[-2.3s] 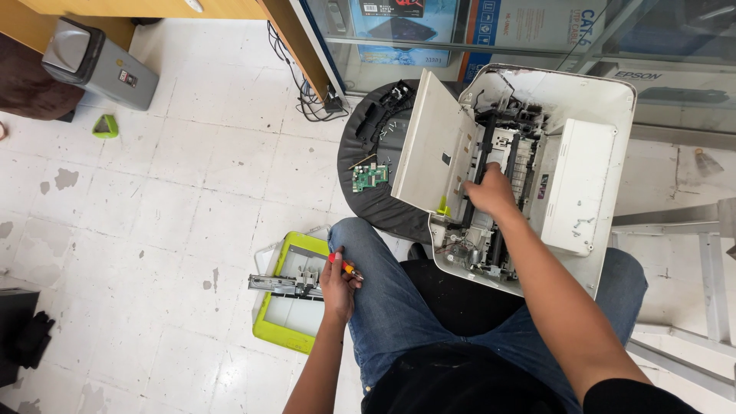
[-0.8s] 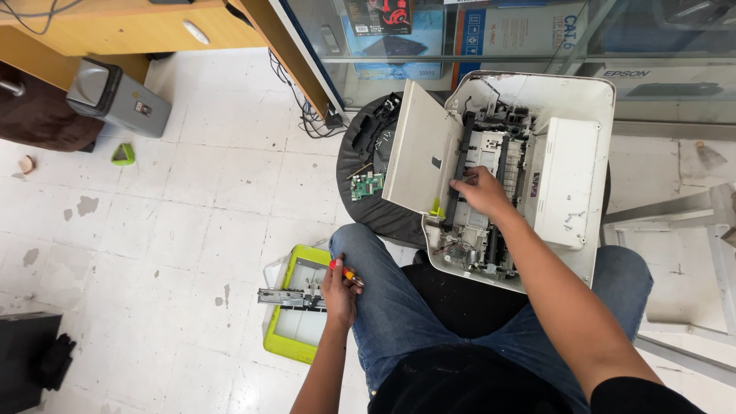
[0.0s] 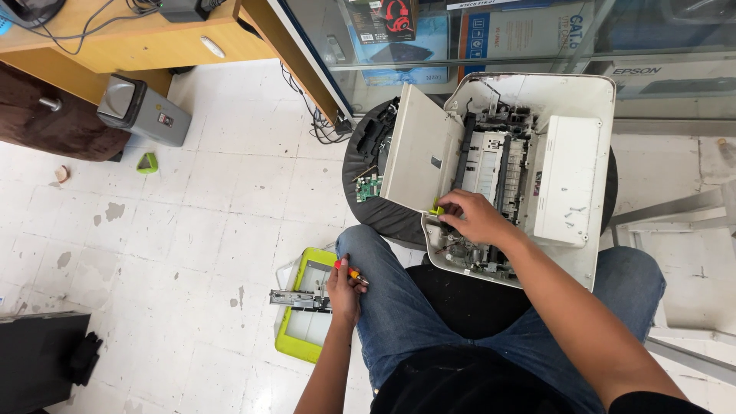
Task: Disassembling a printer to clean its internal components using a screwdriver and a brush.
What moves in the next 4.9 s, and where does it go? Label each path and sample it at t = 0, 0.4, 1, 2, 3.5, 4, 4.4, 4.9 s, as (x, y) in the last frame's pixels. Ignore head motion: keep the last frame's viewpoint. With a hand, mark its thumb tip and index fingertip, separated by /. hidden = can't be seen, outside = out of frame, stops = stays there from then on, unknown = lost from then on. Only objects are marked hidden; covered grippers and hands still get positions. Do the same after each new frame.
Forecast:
red and yellow screwdriver: (351, 273) (352, 274) (371, 248) hidden (402, 215) (413, 221) stops
left hand: (344, 262)/(347, 257) (343, 263)/(348, 257) (376, 240)/(380, 236) (392, 195)/(405, 200) (421, 201)/(414, 205) (424, 208)/(425, 218) stops

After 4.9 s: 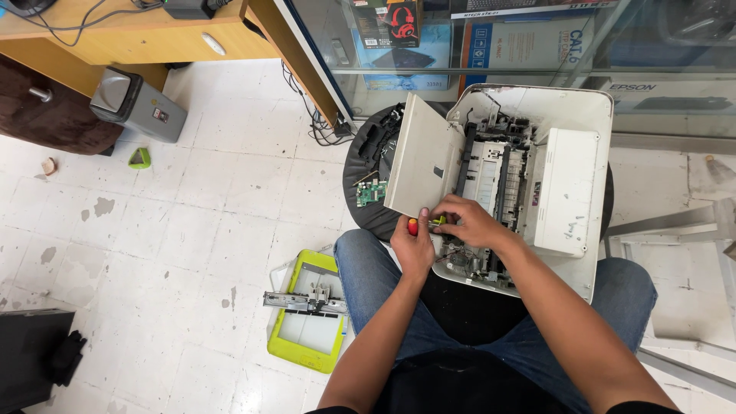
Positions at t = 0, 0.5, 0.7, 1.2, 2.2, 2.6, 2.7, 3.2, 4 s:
small lime green paper guide: (438, 220) (440, 218) (437, 218) (439, 219) (445, 175) stops
left hand: (424, 213)/(422, 224) (424, 213)/(422, 227) (423, 215)/(422, 227) (423, 215)/(421, 224) (423, 217)/(418, 220) (423, 218)/(417, 218) (422, 219)/(413, 214) (424, 213)/(412, 205) (424, 211)/(416, 207)
right hand: (434, 228)/(431, 218) (446, 223)/(438, 214) (444, 219)/(438, 214) (443, 223)/(438, 217) (454, 176)/(452, 169) (454, 177)/(455, 170) stops

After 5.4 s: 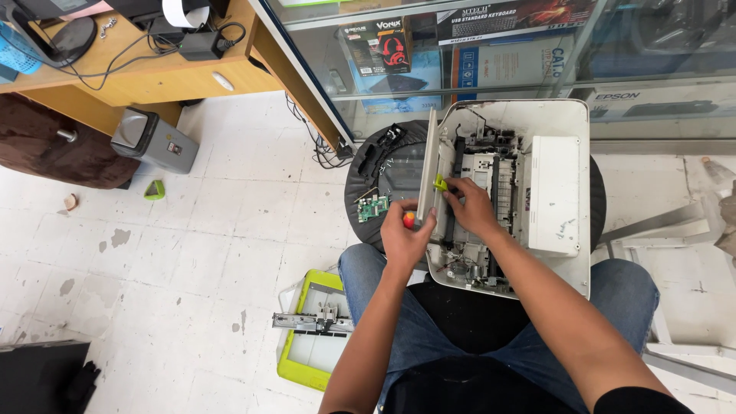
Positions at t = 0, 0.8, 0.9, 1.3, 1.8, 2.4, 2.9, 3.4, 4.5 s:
red and yellow screwdriver: (409, 220) (416, 216) (415, 213) (396, 202) (373, 204) (377, 200) (382, 211) (393, 224) (399, 228)
white hinged printer paper tray: (430, 170) (437, 183) (436, 182) (423, 171) (416, 172) stops
left hand: (432, 210)/(416, 199) (429, 208)/(425, 206) (428, 205)/(425, 204) (410, 187)/(409, 187) (388, 187)/(384, 187) (392, 186)/(389, 190) (401, 195)/(394, 196) (409, 206)/(403, 213) (418, 212)/(404, 209)

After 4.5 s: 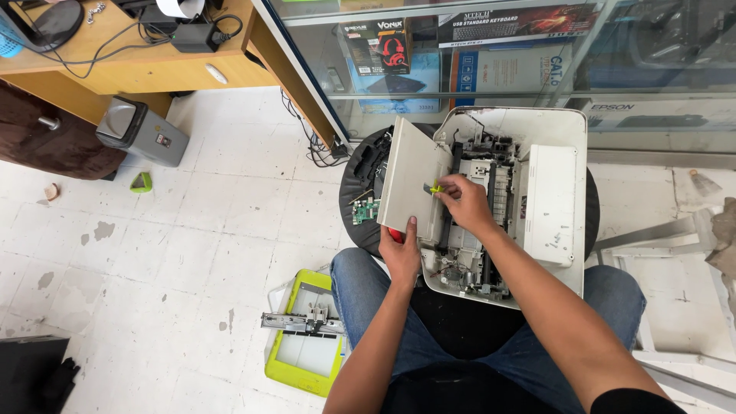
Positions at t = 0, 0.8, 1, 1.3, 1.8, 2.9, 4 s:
small lime green paper guide: (436, 190) (438, 187) (435, 197) (432, 228) (439, 171) (431, 225) (429, 232)
right hand: (437, 192)/(438, 181) (440, 190)/(440, 180) (438, 203)/(436, 194) (436, 233)/(432, 223) (441, 175)/(442, 167) (437, 231)/(432, 223) (443, 253)/(436, 234)

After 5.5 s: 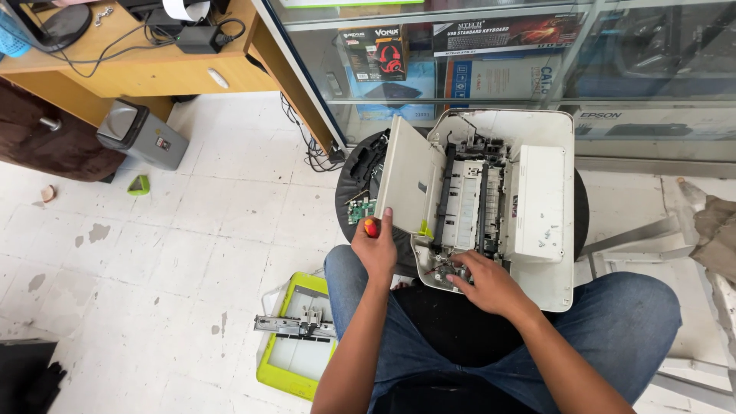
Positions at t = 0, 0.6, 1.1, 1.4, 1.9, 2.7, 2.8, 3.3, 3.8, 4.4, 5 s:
red and yellow screwdriver: (371, 228) (379, 227) (390, 231) (396, 235) (398, 238) (399, 260) (400, 264) (429, 292) (498, 288) (555, 270) (549, 266)
white hinged printer paper tray: (409, 178) (414, 175) (424, 178) (427, 185) (431, 187) stops
left hand: (389, 213)/(384, 222) (404, 217)/(395, 220) (412, 218)/(402, 216) (415, 222)/(410, 224) (413, 226)/(413, 230) (409, 248)/(411, 247) (411, 254)/(411, 249) (422, 275)/(437, 267) (487, 249)/(491, 246) (485, 271)/(468, 255) (478, 271)/(480, 255)
right hand: (453, 278)/(452, 262) (449, 277)/(450, 261) (448, 277)/(450, 261) (448, 276)/(450, 262) (446, 275)/(449, 261) (454, 267)/(456, 262) (459, 265)/(461, 263) (459, 311)/(461, 299) (493, 299)/(489, 293) (548, 276)/(547, 274) (543, 275)/(545, 272)

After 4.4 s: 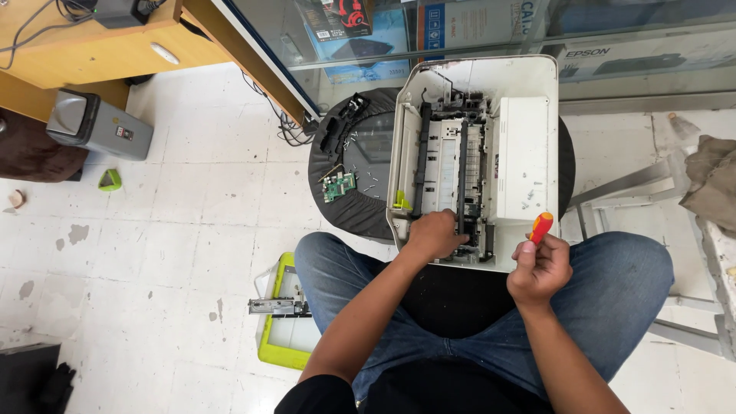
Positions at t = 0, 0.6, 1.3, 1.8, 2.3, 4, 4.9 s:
red and yellow screwdriver: (538, 231) (532, 228) (501, 224) (451, 229) (455, 243) hidden hidden
wooden paintbrush with red tip: hidden hidden hidden hidden outside hidden (450, 108)
left hand: (467, 238)/(449, 222) (460, 239)/(461, 221) (453, 250)/(457, 239) (464, 244)/(460, 232) (471, 254)/(460, 241) (387, 192)/(391, 183) (375, 199)/(381, 190)
right hand: (531, 239)/(530, 236) (526, 238)/(528, 234) (488, 229)/(498, 237) (461, 247)/(459, 232) (487, 250)/(488, 233) unknown

